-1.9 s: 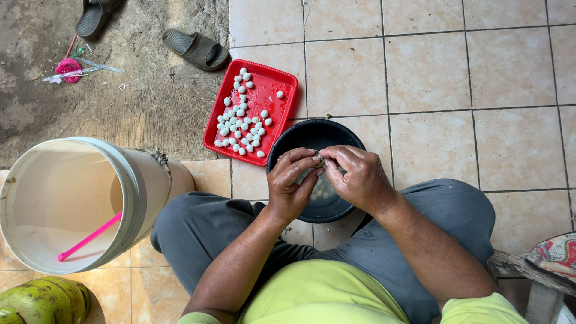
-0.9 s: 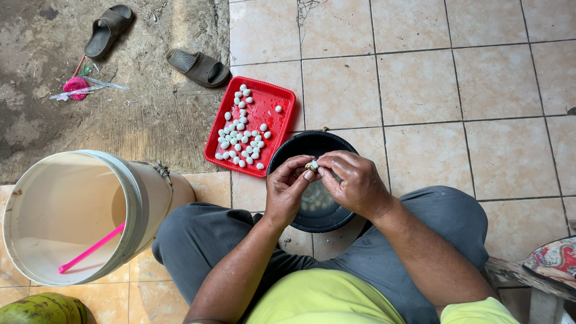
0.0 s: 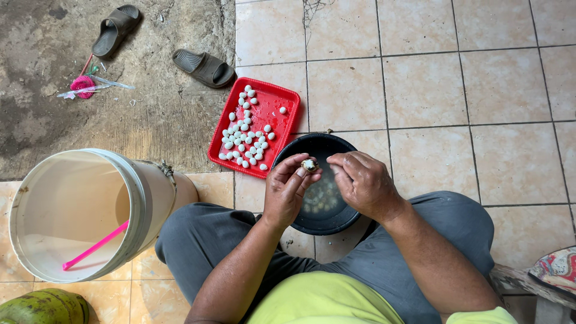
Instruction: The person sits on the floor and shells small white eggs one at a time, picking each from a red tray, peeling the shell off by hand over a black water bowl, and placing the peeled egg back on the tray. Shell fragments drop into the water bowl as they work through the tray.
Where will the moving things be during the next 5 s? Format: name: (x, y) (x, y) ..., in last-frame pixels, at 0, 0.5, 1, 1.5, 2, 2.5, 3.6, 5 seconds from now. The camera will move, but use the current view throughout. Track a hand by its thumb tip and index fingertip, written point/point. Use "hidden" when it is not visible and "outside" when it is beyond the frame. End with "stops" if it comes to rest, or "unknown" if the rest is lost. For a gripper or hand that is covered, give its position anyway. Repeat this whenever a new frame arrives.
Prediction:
small speckled quail egg: (309, 165) (316, 172) (317, 173) (315, 171) (324, 173) (315, 171) stops
left hand: (302, 168)/(306, 156) (318, 179)/(316, 167) (317, 182)/(316, 169) (308, 173)/(314, 160) (322, 186)/(321, 174) (306, 173)/(314, 160) (307, 171)/(319, 161) (308, 172)/(318, 162)
right hand: (334, 169)/(332, 160) (325, 175)/(325, 167) (327, 174)/(329, 169) (324, 180)/(325, 168) (331, 171)/(327, 161) (339, 167)/(334, 160) (329, 174)/(328, 166) (339, 164)/(335, 161)

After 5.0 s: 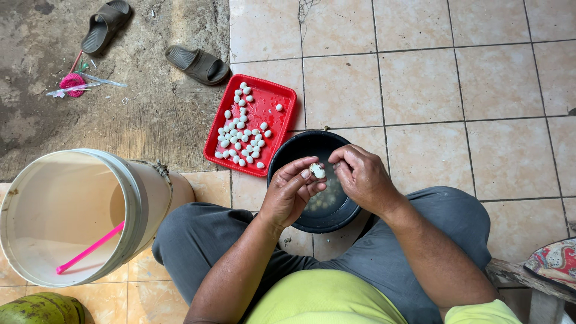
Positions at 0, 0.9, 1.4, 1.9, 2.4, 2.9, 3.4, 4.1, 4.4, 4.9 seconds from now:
right hand: (338, 161)/(333, 158) (329, 167)/(326, 158) (337, 169)/(331, 161) (323, 174)/(323, 168) (326, 175)/(322, 165) (331, 171)/(331, 165) (322, 173)/(323, 162) (330, 168)/(328, 161) (339, 159)/(334, 155) (324, 169)/(323, 163)

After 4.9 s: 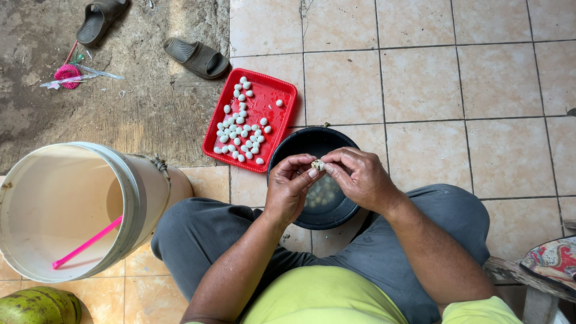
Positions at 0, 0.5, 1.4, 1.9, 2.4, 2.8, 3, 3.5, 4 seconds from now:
small speckled quail egg: (318, 165) (320, 165) (321, 169) (324, 171) (322, 171) (326, 176) (320, 166) (322, 168) (323, 172)
left hand: (313, 171)/(310, 160) (311, 167)/(315, 155) (325, 178)/(323, 158) (325, 180)/(325, 162) (314, 166)/(322, 159) (319, 171)/(327, 163) (311, 164)/(320, 155) (325, 178)/(326, 159) (327, 179)/(327, 161)
right hand: (325, 166)/(325, 161) (334, 163)/(332, 159) (329, 169)/(324, 159) (332, 167)/(331, 162) (329, 172)/(329, 162) (338, 164)/(336, 158) (344, 162)/(336, 155) (331, 172)/(326, 163) (331, 171)/(329, 162)

